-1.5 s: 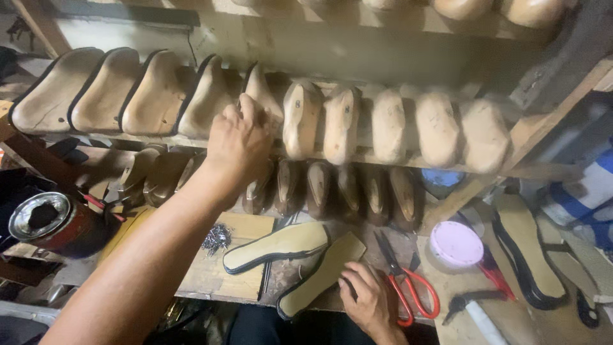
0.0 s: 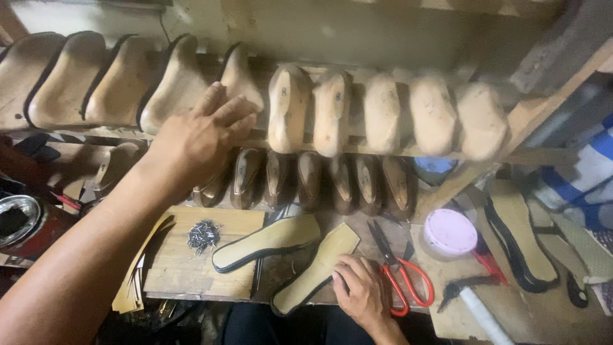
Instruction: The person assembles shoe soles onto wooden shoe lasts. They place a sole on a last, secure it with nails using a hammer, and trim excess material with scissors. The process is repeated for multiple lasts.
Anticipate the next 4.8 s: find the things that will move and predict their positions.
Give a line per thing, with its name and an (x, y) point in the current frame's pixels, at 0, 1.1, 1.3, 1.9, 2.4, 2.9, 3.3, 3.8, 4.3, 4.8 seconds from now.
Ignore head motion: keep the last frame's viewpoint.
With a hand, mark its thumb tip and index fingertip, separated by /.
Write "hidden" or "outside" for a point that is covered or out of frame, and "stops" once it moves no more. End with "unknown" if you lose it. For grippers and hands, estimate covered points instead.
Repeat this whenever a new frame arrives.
wooden shoe last: (288, 107) (214, 228) (282, 335) (307, 341) (305, 338) (298, 339) outside outside outside (291, 340)
tan insole with black edge: (268, 240) (268, 240) (268, 240) (268, 240) (256, 252) (277, 276) (294, 332) (290, 334) (290, 338) outside
left hand: (214, 136)/(252, 114) (163, 291)/(142, 265) outside/(228, 319) (267, 340)/(270, 335) (269, 337)/(268, 330) outside/(262, 320) outside/(263, 317) outside/(260, 318) outside/(258, 326) outside
right hand: (336, 275)/(336, 268) (339, 269)/(339, 262) (350, 254)/(354, 246) (277, 247)/(257, 227) (273, 247)/(266, 230) (308, 305)/(298, 278) outside/(301, 328) outside/(294, 329) outside/(290, 336) outside/(351, 317)

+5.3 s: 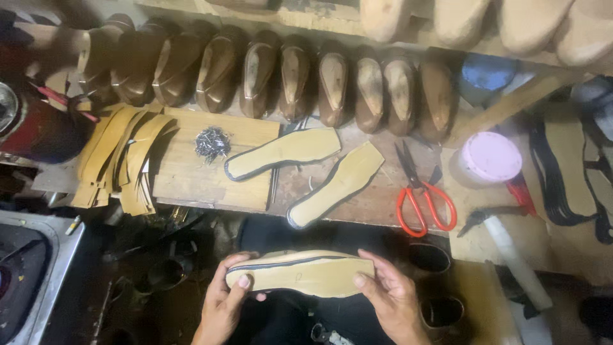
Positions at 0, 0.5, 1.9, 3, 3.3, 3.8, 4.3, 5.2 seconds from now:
wooden shoe last: (299, 259) (315, 265) (318, 256) (343, 246) (346, 246) (345, 246) (355, 249) (319, 263)
tan insole with black edge: (302, 276) (316, 258) (320, 246) (343, 241) (344, 241) (343, 241) (353, 244) (324, 250)
hammer with white handle: (510, 249) (510, 249) (510, 249) (510, 249) (510, 249) (510, 249) (510, 249) (495, 220)
left hand: (245, 277)/(249, 257) (280, 250)/(279, 242) (286, 236)/(282, 229) (285, 236)/(281, 229) (285, 235)/(281, 229) (283, 236)/(282, 226) (284, 244)/(283, 232) (287, 237)/(282, 229)
right hand: (359, 280)/(361, 255) (341, 224)/(343, 208) (223, 118)/(223, 113) (268, 235)/(269, 233) (266, 230)/(268, 228) (265, 230)/(267, 229) (266, 241)/(269, 238) (488, 220)/(503, 210)

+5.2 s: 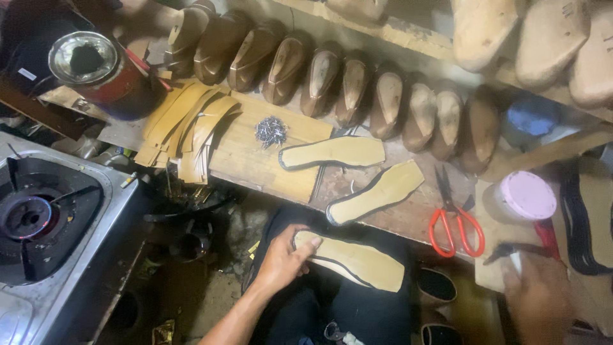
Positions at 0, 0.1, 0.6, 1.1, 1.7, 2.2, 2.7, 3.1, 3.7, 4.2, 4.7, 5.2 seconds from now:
wooden shoe last: (343, 271) (343, 271) (335, 266) (328, 262) (350, 266) (343, 278) (336, 269) (346, 275) (341, 305) (331, 279) (336, 267) (338, 267)
tan insole with black edge: (351, 260) (351, 260) (345, 254) (349, 255) (357, 258) (349, 267) (340, 264) (351, 279) (341, 300) (330, 273) (338, 263) (338, 262)
hammer with white handle: (517, 264) (521, 264) (359, 276) (348, 269) (329, 255) (498, 258) (516, 273) stops
left hand: (318, 240)/(310, 232) (317, 241)/(310, 232) (313, 240)/(309, 231) (311, 243)/(308, 233) (308, 246)/(307, 230) (314, 247)/(310, 239) (292, 261)/(291, 248) (305, 300)/(306, 279) (342, 295)/(346, 276) (331, 248)/(334, 242) (340, 249)/(337, 250) (341, 248)/(339, 248)
right hand: (507, 263)/(523, 256) (512, 268)/(527, 253) (358, 291)/(358, 271) (342, 282)/(335, 267) (327, 269)/(328, 250) (481, 270)/(496, 249) (400, 291)/(414, 271) (383, 283)/(387, 261) (352, 300)/(357, 271) (311, 179)/(310, 166) (275, 137)/(275, 134) (292, 122)/(293, 122)

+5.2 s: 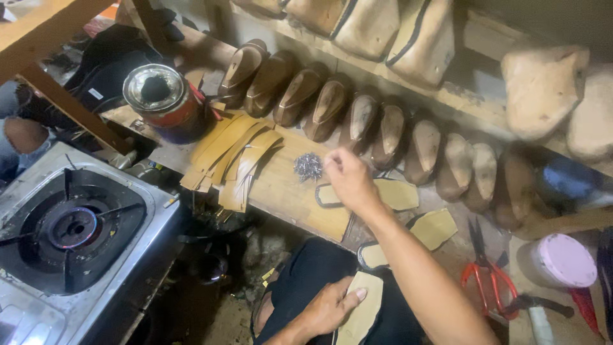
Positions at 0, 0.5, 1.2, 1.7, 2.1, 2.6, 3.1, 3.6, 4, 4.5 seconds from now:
wooden shoe last: (358, 311) (365, 342) outside outside outside outside (361, 344) (358, 344) (373, 341) (360, 339)
tan insole with black edge: (359, 307) (366, 340) outside outside (361, 342) (362, 342) (361, 340) (357, 340) (386, 318) (359, 313)
hammer with white handle: (541, 324) (541, 324) (541, 324) (541, 324) (541, 324) outside outside outside outside outside
left hand: (363, 292)/(360, 290) (387, 314)/(387, 291) (388, 323)/(388, 310) (389, 320)/(389, 318) (375, 317)/(381, 317) (379, 316)/(381, 317) (378, 314)/(380, 314) (377, 313)/(379, 309) outside/(384, 301) outside/(370, 304)
right hand: (328, 161)/(328, 162) (403, 301)/(397, 301) (389, 322)/(386, 318) (387, 320)/(385, 318) (493, 334)/(501, 329) outside outside outside outside (477, 314)/(488, 290)

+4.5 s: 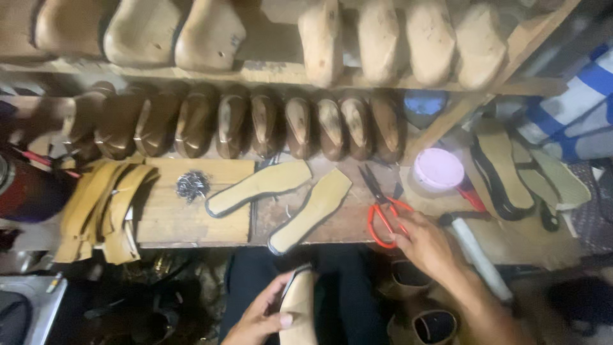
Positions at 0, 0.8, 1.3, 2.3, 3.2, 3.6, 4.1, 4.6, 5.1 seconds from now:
wooden shoe last: (299, 309) (276, 307) (273, 315) (283, 333) (320, 329) (230, 284) (197, 290) (187, 297) (186, 309)
tan insole with black edge: (291, 286) (262, 258) (253, 266) (271, 291) (321, 279) (243, 254) (210, 259) (203, 265) (205, 276)
red-handled scissors: (385, 206) (336, 304) (313, 318) (319, 328) (350, 286) (359, 282) (323, 313) (321, 315) (323, 322)
left hand: (295, 316)/(302, 273) (252, 276)/(264, 266) (239, 281)/(260, 268) (259, 306)/(274, 290) (279, 290)/(305, 274) (310, 320)/(305, 284) (273, 308)/(264, 278) (268, 310)/(264, 283) (271, 329)/(271, 303)
right hand: (395, 237)/(397, 212) (337, 331)/(344, 320) (326, 338)/(325, 312) (321, 341)/(328, 325) (329, 293)/(335, 289) (326, 302)/(321, 290) (324, 333)/(326, 308) (321, 340)/(325, 309) (326, 343)/(330, 325)

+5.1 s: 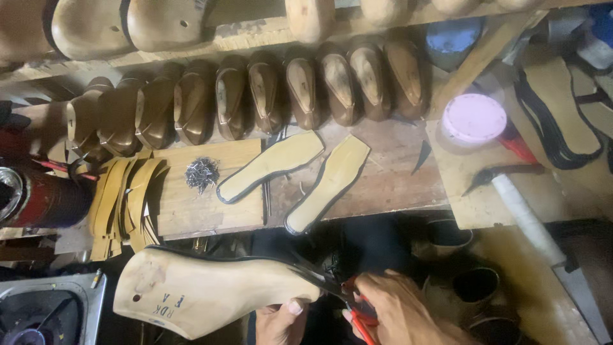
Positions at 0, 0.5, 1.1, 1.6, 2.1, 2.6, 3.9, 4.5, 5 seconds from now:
wooden shoe last: (211, 290) (200, 299) (360, 294) (271, 310) (301, 325) (312, 332) (316, 327) (281, 256) (249, 192)
tan insole with black edge: (225, 257) (220, 264) (341, 264) (251, 265) (307, 283) (312, 294) (321, 291) hidden hidden
red-handled scissors: (347, 297) (353, 293) (446, 239) (371, 287) (354, 297) (370, 304) (399, 255) (388, 166) (382, 166)
left hand: (298, 303)/(295, 277) (294, 316)/(292, 291) (308, 330)/(307, 295) (250, 284)/(252, 270) (317, 307)/(320, 293) (330, 321)/(330, 305) (335, 320)/(334, 305) (320, 307)/(319, 270) (253, 266)/(234, 208)
right hand: (355, 314)/(357, 296) (356, 311)/(361, 303) (432, 260)/(407, 239) (364, 306)/(380, 294) (358, 317)/(354, 287) (379, 317)/(376, 301) (388, 260)/(398, 244) (386, 173)/(395, 154) (374, 168)/(381, 152)

